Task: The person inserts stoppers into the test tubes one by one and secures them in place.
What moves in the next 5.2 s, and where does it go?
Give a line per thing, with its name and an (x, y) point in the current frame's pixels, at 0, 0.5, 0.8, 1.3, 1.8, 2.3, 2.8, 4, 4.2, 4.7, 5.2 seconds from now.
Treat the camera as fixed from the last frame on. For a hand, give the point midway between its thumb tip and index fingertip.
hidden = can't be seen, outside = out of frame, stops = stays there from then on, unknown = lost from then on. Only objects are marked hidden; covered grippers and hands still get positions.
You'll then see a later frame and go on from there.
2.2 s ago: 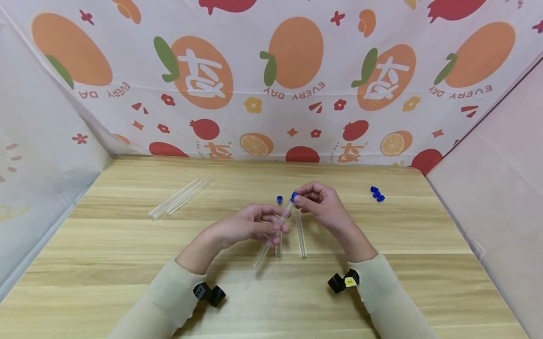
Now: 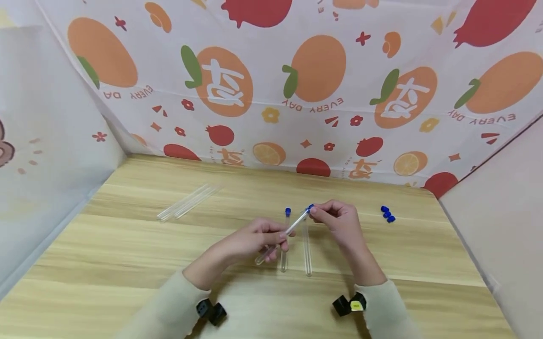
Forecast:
clear test tube: (283, 236) (289, 236) (288, 238) (285, 240) (285, 242) (284, 240) (281, 240) (271, 223) (269, 223) (266, 230) (266, 233)
blue stopper: (311, 208) (312, 203) (310, 207) (309, 210) (308, 211) (308, 211) (305, 210) (286, 192) (284, 192) (280, 201) (277, 205)
left hand: (278, 237) (284, 234) (282, 237) (281, 241) (282, 240) (280, 239) (280, 237) (264, 216) (261, 215) (253, 217) (253, 221)
right hand: (298, 209) (301, 202) (300, 206) (299, 211) (299, 211) (297, 211) (294, 211) (275, 212) (269, 218) stops

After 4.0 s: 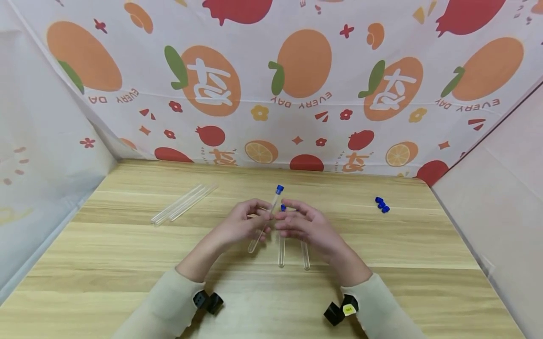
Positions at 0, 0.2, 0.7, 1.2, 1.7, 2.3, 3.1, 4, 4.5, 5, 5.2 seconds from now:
clear test tube: (265, 221) (263, 221) (260, 228) (261, 232) stops
blue stopper: (279, 189) (277, 189) (273, 199) (271, 204) (272, 206) (270, 206) stops
left hand: (257, 214) (254, 213) (246, 216) (247, 220) (247, 221) (245, 219) (233, 207) (184, 188) (181, 194) stops
right hand: (268, 210) (262, 216) (262, 218) (261, 218) (260, 220) (260, 220) (293, 195) (356, 182) (367, 193) (373, 205) (371, 207)

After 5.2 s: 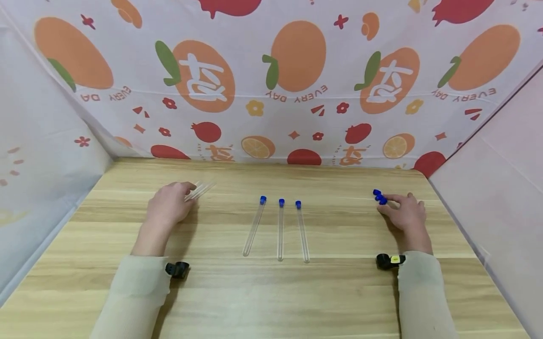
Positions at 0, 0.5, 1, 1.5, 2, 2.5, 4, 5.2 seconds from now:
clear test tube: (192, 199) (192, 199) (190, 203) (201, 203) (231, 199) (254, 211) (281, 224) (276, 229)
blue stopper: (383, 202) (383, 203) (383, 201) (382, 192) (366, 184) (337, 187) (302, 192) (298, 198)
left hand: (180, 194) (180, 198) (182, 201) (187, 201) (215, 201) (238, 212) (266, 225) (270, 227)
right hand: (369, 201) (369, 202) (367, 204) (366, 194) (348, 183) (319, 187) (290, 192) (285, 198)

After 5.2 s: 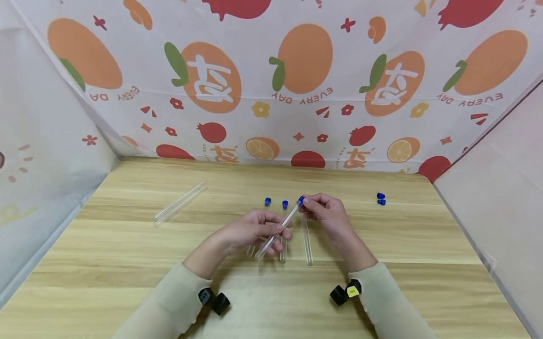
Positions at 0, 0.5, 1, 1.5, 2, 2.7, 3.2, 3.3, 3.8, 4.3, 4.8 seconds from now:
clear test tube: (279, 231) (276, 230) (276, 234) (275, 235) (275, 238) (274, 235) (270, 238) (270, 238) (272, 235) (269, 232) (274, 226)
blue stopper: (301, 200) (300, 200) (299, 202) (297, 204) (297, 208) (297, 205) (295, 208) (295, 208) (291, 201) (276, 195) (279, 193)
left hand: (273, 229) (271, 227) (271, 230) (271, 231) (271, 233) (271, 231) (269, 233) (270, 232) (265, 224) (260, 214) (259, 213)
right hand: (288, 200) (288, 202) (286, 205) (285, 208) (286, 212) (284, 208) (280, 211) (281, 211) (278, 204) (265, 216) (266, 215)

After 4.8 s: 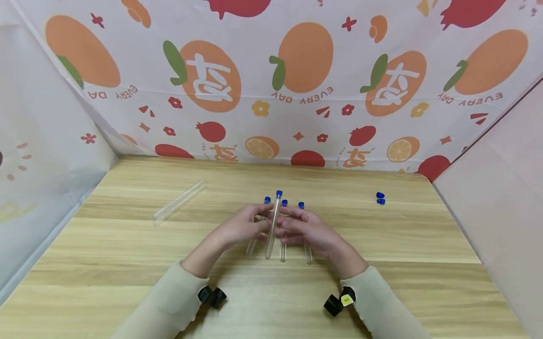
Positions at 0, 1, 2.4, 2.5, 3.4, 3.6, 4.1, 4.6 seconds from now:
left hand: (259, 214) (261, 218) (188, 186) (185, 189) (188, 195) (188, 194) (189, 194) (190, 199)
right hand: (266, 216) (265, 218) (339, 180) (347, 179) (368, 196) stops

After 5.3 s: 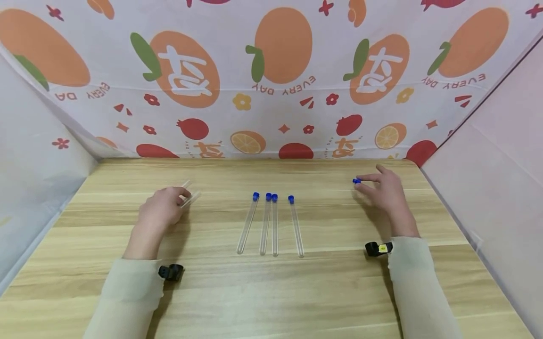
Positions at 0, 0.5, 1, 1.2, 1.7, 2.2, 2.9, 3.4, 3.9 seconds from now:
clear test tube: (176, 209) (192, 206) (207, 208) (226, 210) (249, 214) (257, 227) (261, 225) (272, 223) (275, 227)
blue stopper: (356, 181) (340, 178) (319, 181) (311, 185) (298, 193) (292, 200) (291, 198) (299, 189) (299, 194)
left hand: (171, 201) (185, 198) (209, 197) (225, 203) (245, 212) (255, 220) (259, 217) (261, 225) (263, 230)
right hand: (344, 181) (327, 179) (304, 184) (296, 187) (282, 194) (277, 202) (272, 199) (279, 190) (286, 190)

